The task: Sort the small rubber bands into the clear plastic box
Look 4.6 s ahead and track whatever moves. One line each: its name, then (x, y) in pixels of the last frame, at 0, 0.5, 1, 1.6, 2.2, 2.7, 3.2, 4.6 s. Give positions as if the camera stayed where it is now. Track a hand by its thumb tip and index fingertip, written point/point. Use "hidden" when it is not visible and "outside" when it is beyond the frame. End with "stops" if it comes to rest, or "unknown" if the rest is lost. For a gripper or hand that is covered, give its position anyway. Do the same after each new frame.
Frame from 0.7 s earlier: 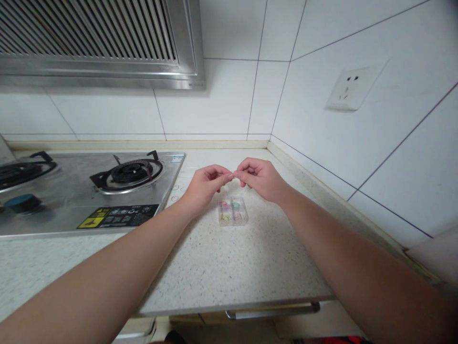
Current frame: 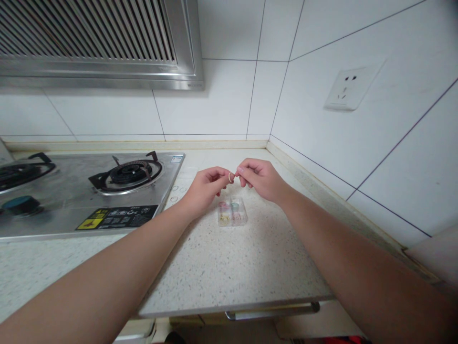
left hand: (235, 176)/(234, 179) (234, 175)/(235, 180) (232, 175)/(234, 179) (231, 174)/(233, 179) (234, 174)/(235, 180) (233, 175)/(234, 179) (234, 174)/(234, 179) (225, 168)/(226, 181)
right hand: (236, 169)/(236, 177) (237, 167)/(237, 176) (237, 168)/(237, 175) (236, 169)/(237, 176) (237, 169)/(237, 175) (237, 169)/(237, 175) (237, 168)/(237, 175) (229, 183)/(229, 186)

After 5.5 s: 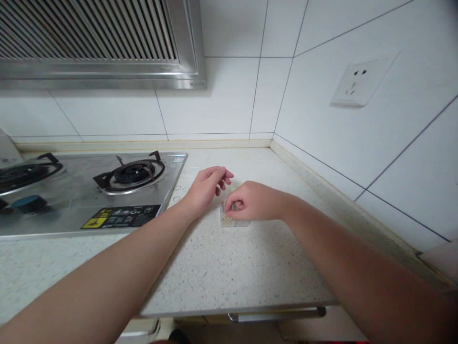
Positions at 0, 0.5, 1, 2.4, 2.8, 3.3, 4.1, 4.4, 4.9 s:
small pale blue rubber band: hidden hidden hidden (181, 189) (185, 186) (232, 181) stops
left hand: (227, 169)/(232, 177) (229, 172)/(233, 181) (215, 179)/(214, 183) (178, 190)/(177, 189) (182, 185)/(180, 186) (231, 177)/(229, 181) (232, 179)/(231, 182) stops
right hand: (230, 214)/(229, 217) (239, 186)/(239, 189) (243, 179)/(244, 183) (244, 182)/(243, 184) (244, 183)/(242, 184) (235, 181)/(234, 183) (236, 179)/(235, 183) (236, 179)/(236, 183) (236, 180)/(238, 181)

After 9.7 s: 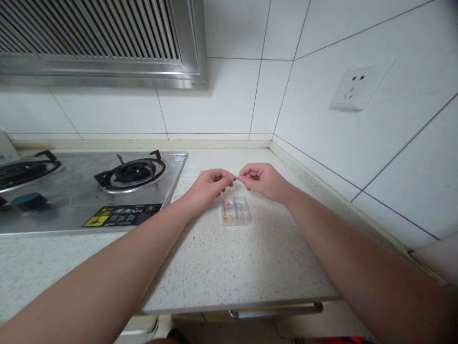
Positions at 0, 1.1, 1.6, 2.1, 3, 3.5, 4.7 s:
small pale blue rubber band: (237, 179) (236, 179) (236, 178) (238, 178) (240, 180) (240, 186) (239, 204)
right hand: (237, 180)/(240, 182) (236, 182)/(240, 182) (237, 182)/(239, 183) (238, 180)/(239, 182) (240, 178)/(239, 181) (239, 183)/(240, 185) (240, 196)/(240, 200)

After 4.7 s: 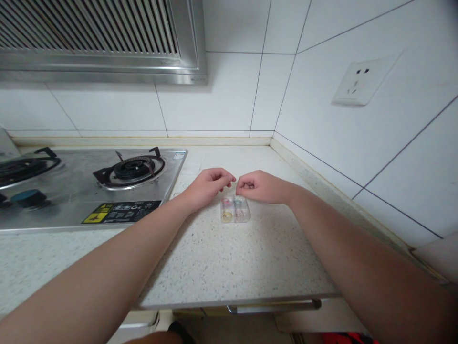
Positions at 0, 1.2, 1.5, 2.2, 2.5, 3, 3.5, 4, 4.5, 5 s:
small green rubber band: hidden (186, 186) (223, 184) (234, 174) stops
left hand: (234, 179)/(234, 184) (185, 188)/(184, 188) (220, 183)/(218, 186) (233, 172)/(231, 178) (233, 171)/(231, 177) (234, 173)/(232, 178) stops
right hand: (239, 193)/(240, 198) (243, 183)/(242, 185) (241, 182)/(240, 185) (235, 176)/(236, 179) (237, 174)/(238, 176) (237, 172)/(241, 174) (237, 174)/(240, 176) (237, 174)/(239, 176) stops

